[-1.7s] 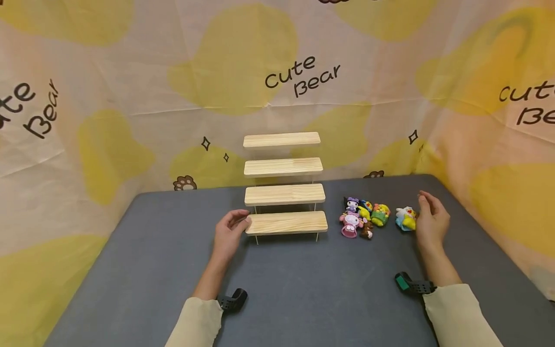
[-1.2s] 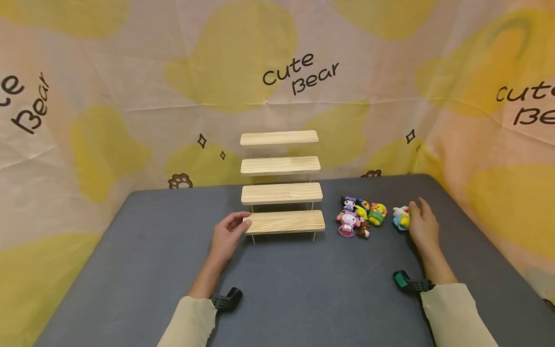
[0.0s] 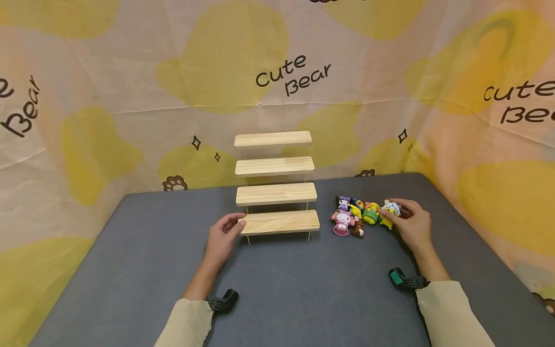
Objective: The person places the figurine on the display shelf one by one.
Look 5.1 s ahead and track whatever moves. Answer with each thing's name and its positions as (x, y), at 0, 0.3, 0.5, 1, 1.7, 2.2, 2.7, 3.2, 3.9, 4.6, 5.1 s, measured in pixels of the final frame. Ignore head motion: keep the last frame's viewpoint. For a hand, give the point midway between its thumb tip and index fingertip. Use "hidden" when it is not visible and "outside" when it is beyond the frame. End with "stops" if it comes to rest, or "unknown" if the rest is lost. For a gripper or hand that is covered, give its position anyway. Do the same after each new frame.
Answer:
yellow Pikachu figurine with white hood: (389, 214) (388, 213) (389, 213) (390, 213) (388, 204) (378, 192) (350, 181) (321, 173) (293, 191) (275, 206) (268, 212)
right hand: (382, 206) (381, 207) (382, 208) (384, 208) (383, 200) (373, 188) (343, 179) (312, 170) (284, 191) (264, 207) (258, 215)

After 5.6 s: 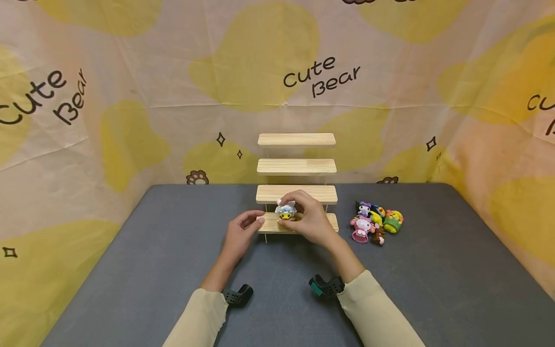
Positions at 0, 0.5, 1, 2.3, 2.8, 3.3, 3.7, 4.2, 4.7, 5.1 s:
right hand: (276, 215) (275, 217) (275, 216) (278, 213) (302, 193) (355, 188) (375, 200) (381, 209) (387, 210) (389, 210)

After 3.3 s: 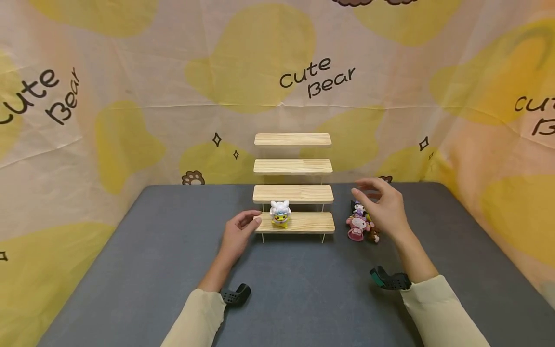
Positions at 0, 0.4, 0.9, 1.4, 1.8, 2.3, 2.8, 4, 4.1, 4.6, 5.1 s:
green and yellow figurine with pink hood: (388, 220) (388, 220) (387, 219) (387, 219) (387, 219) (389, 217) (387, 215) (399, 203) (396, 203) (389, 200) (364, 185)
right hand: (351, 187) (370, 199) (376, 208) (382, 208) (383, 209) (382, 210) (379, 210) (391, 197) (389, 197) (380, 197) (355, 183)

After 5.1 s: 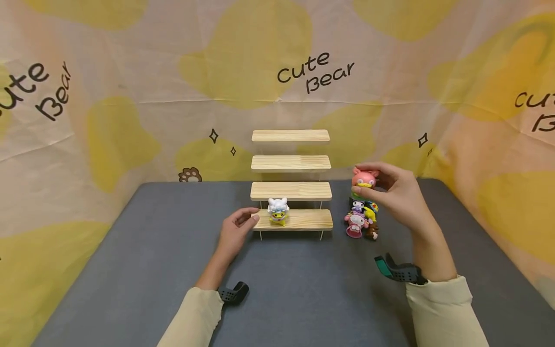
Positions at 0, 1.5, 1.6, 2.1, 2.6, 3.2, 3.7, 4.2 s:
green and yellow figurine with pink hood: (363, 182) (322, 199) (320, 199) (314, 204) (309, 208) (305, 211) stops
right hand: (354, 180) (311, 199) (310, 199) (303, 203) (297, 208) (295, 211) (295, 211) (305, 206)

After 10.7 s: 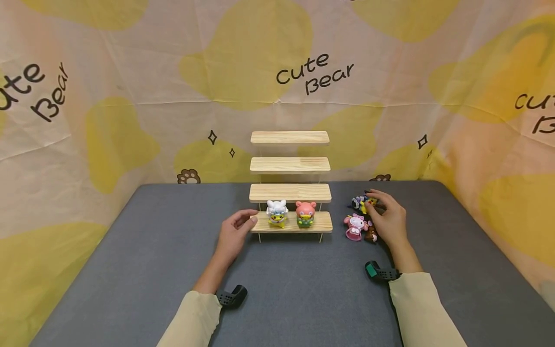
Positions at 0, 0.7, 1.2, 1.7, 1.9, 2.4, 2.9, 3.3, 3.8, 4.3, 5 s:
yellow Pikachu figurine with black and blue hood: (368, 204) (361, 204) (364, 202) (366, 201) (365, 200) (362, 196) (360, 187) (347, 181) (323, 173) (287, 168) (278, 177)
right hand: (364, 198) (357, 201) (358, 196) (359, 194) (358, 193) (355, 192) (353, 181) (341, 176) (315, 170) (278, 165) (268, 176)

